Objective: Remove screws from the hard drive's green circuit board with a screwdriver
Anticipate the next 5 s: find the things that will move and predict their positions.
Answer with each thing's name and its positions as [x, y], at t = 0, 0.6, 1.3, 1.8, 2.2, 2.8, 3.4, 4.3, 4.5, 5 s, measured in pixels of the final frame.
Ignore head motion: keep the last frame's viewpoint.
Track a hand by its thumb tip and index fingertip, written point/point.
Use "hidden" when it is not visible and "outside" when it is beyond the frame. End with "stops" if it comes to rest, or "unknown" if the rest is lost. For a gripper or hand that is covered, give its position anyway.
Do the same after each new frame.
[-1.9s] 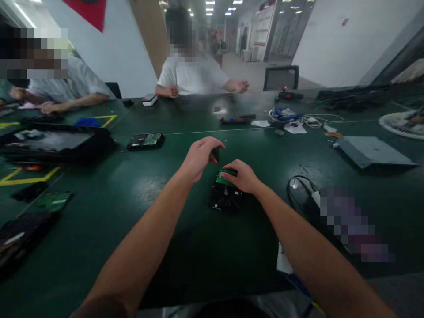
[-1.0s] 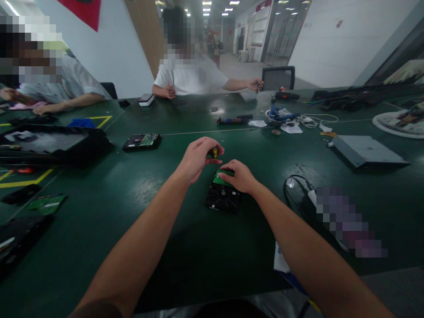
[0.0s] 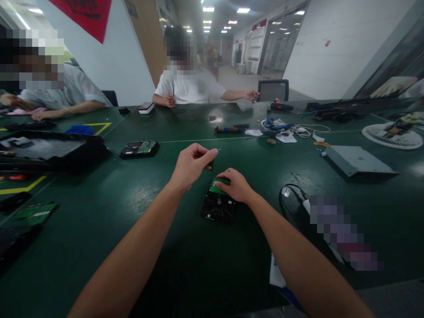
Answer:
left hand: [217, 150]/[211, 155] [212, 149]/[216, 151] [220, 153]/[212, 153] [221, 154]/[214, 154] [221, 154]/[214, 154] [216, 152]/[217, 152] [210, 151]/[213, 151] [212, 150]/[215, 154] [213, 150]/[217, 154] [208, 150]/[212, 154]

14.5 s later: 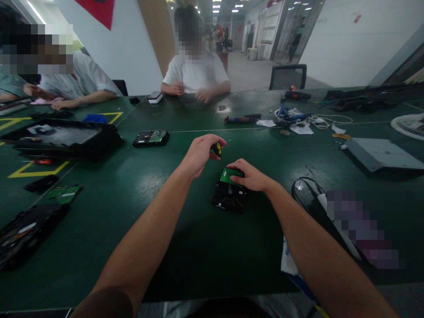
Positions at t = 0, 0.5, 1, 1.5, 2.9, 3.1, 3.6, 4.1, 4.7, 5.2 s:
right hand: [232, 177]/[225, 168] [232, 177]/[225, 168] [232, 177]/[225, 168] [232, 177]/[226, 168] [232, 177]/[225, 167] [232, 177]/[225, 167] [231, 176]/[225, 167] [229, 174]/[226, 167] [240, 187]/[240, 178] [242, 185]/[242, 177]

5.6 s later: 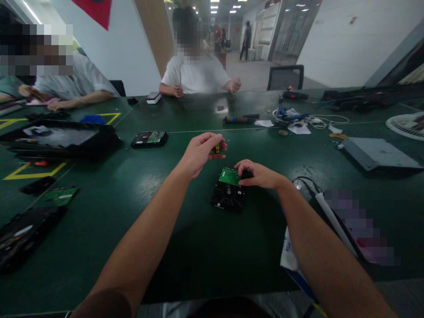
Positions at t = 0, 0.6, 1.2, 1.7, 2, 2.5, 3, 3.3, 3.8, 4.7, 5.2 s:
yellow and black screwdriver: [217, 150] [217, 151] [218, 154] [216, 153] [215, 153] [215, 154] [214, 155] [214, 154] [214, 155] [214, 155] [235, 159]
left hand: [223, 135]/[223, 142] [224, 135]/[223, 142] [238, 177]/[236, 174] [228, 174]/[229, 178] [226, 174]/[229, 178] [225, 175]/[228, 178] [225, 175]/[228, 179] [226, 176]/[228, 179] [225, 176]/[228, 179] [226, 175]/[229, 178] [240, 158]/[250, 141]
right hand: [240, 184]/[240, 177] [240, 185]/[240, 177] [240, 186]/[239, 176] [242, 188]/[240, 184] [241, 187]/[240, 186] [246, 168]/[245, 169] [241, 186]/[241, 182] [241, 187]/[240, 183] [239, 185]/[238, 182] [240, 181]/[240, 180] [240, 160]/[234, 147]

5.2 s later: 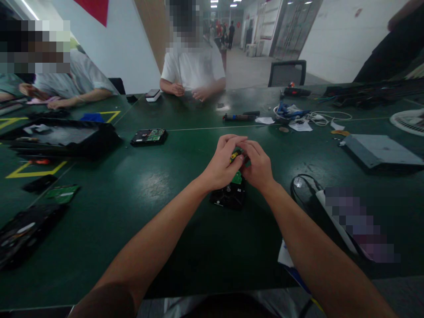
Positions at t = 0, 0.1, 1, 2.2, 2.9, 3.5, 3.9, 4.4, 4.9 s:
yellow and black screwdriver: [235, 156] [235, 156] [267, 146] [265, 145] [265, 146] [263, 148] [263, 155] [266, 154] [257, 152]
black hard drive with green circuit board: [229, 192] [229, 192] [228, 186] [186, 209] [186, 209] [186, 209] [186, 209] [189, 203] [188, 198]
open black hard drive casing: [29, 230] [29, 230] [29, 230] [31, 236] [134, 183] [213, 160] [234, 169] stops
loose green circuit board: [63, 193] [63, 193] [63, 193] [60, 194] [162, 162] [239, 155] [248, 158] [260, 163] hidden
left hand: [239, 155]/[249, 138] [243, 155]/[247, 137] [233, 193]/[212, 167] [76, 200]/[59, 192] [163, 176]/[163, 162] [238, 171]/[239, 154] [264, 183]/[256, 156] [212, 193]/[188, 174] [205, 191]/[187, 175]
right hand: [240, 157]/[234, 144] [241, 156]/[233, 147] [259, 147]/[264, 143] [256, 147]/[262, 144] [255, 148]/[261, 145] [261, 151]/[262, 145] [258, 155]/[264, 157] [257, 160]/[267, 156] [258, 154]/[259, 152]

